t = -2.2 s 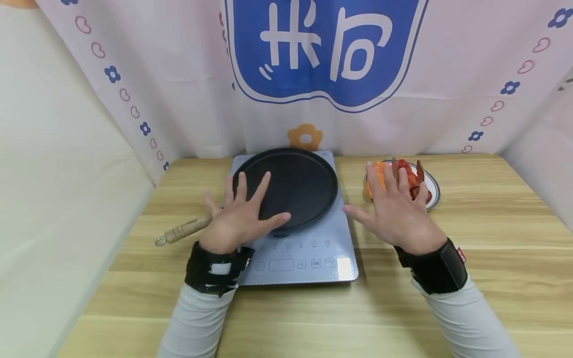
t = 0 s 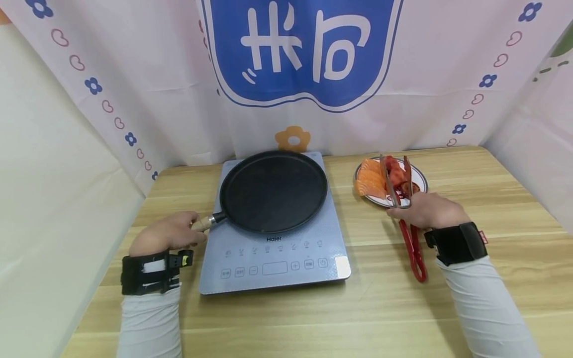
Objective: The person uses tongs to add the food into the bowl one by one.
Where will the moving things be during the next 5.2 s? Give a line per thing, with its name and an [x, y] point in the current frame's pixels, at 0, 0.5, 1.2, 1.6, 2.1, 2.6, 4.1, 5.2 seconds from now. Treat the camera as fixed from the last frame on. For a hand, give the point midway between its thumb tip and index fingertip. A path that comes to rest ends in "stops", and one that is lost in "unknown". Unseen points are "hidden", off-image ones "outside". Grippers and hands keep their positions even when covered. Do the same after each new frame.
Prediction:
metal tongs with red handles: [406, 219] [407, 217] [408, 217] [409, 217] [412, 214] [418, 208] [429, 191] [432, 186]
right hand: [392, 219] [394, 222] [395, 225] [395, 224] [399, 221] [406, 218] [420, 196] [421, 188]

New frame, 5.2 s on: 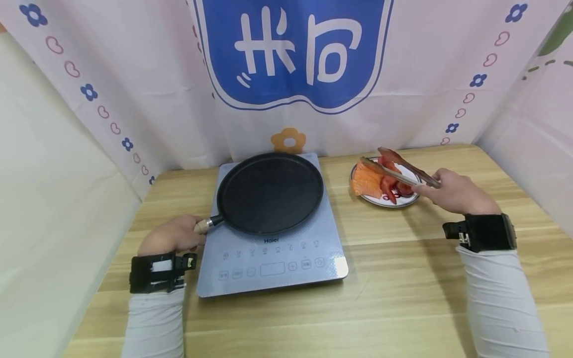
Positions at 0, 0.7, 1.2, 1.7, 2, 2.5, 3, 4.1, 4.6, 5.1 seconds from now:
metal tongs with red handles: [424, 184] [443, 184] [456, 198] [459, 205] [456, 205] [454, 205] stops
right hand: [415, 187] [436, 188] [452, 207] [456, 217] [453, 215] [450, 210] [450, 215] [449, 225] stops

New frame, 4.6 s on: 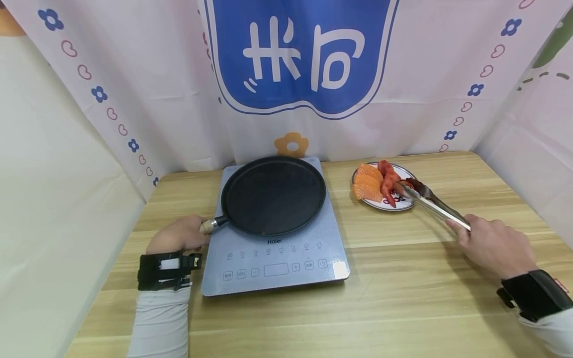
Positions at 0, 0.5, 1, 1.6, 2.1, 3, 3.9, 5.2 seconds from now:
metal tongs with red handles: [449, 213] [450, 211] [451, 210] [449, 208] [448, 205] [445, 203] [440, 198] [433, 193]
small round red food piece: [407, 186] [409, 184] [411, 182] [407, 180] [406, 177] [402, 174] [396, 169] [386, 162]
right hand: [448, 229] [450, 227] [451, 225] [446, 223] [447, 221] [442, 216] [436, 211] [431, 207]

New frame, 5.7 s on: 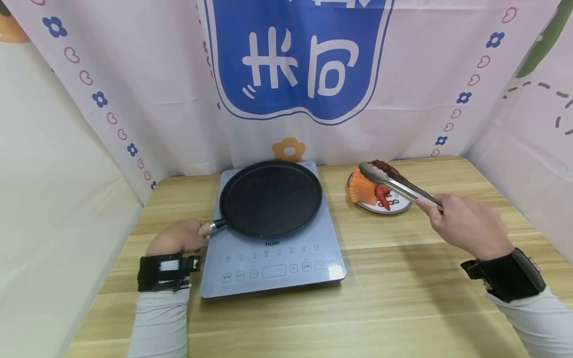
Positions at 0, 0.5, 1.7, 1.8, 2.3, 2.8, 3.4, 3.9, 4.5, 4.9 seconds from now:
metal tongs with red handles: [419, 197] [414, 196] [399, 196] [398, 196] [389, 196] [380, 195] [367, 196] [359, 199] [350, 200] [346, 198]
small round red food piece: [374, 167] [370, 167] [354, 170] [353, 169] [343, 170] [336, 170] [323, 174] [316, 178] [307, 182] [303, 184]
right hand: [417, 210] [412, 210] [395, 209] [394, 209] [388, 211] [379, 210] [366, 208] [359, 213] [350, 211] [347, 209]

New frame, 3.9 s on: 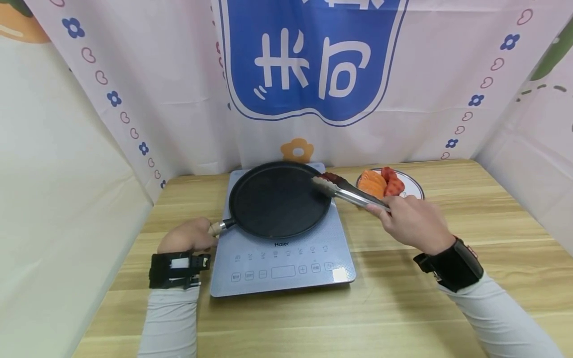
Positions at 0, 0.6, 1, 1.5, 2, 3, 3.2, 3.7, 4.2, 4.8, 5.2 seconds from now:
metal tongs with red handles: [369, 201] [360, 202] [357, 200] [355, 199] [353, 200] [355, 204] [356, 204] [363, 201] [370, 202] [379, 200] [384, 201]
small round red food piece: [326, 179] [317, 183] [313, 185] stops
right hand: [369, 215] [360, 213] [357, 211] [356, 210] [352, 210] [353, 216] [353, 215] [361, 213] [367, 215] [377, 212] [382, 214]

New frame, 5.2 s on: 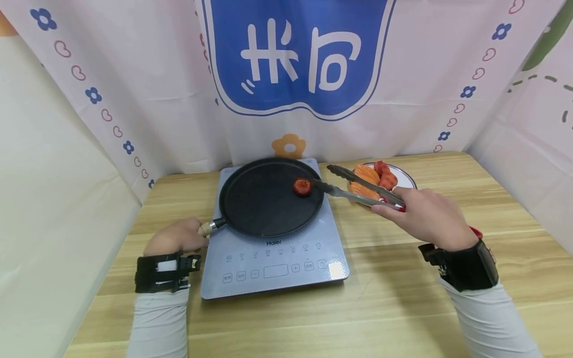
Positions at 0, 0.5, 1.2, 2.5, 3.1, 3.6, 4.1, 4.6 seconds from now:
metal tongs with red handles: [376, 197] [384, 200] [389, 201] [402, 203] [410, 203] stops
right hand: [375, 210] [381, 213] [387, 215] [396, 211] [405, 215] [415, 218] [410, 217] [409, 220]

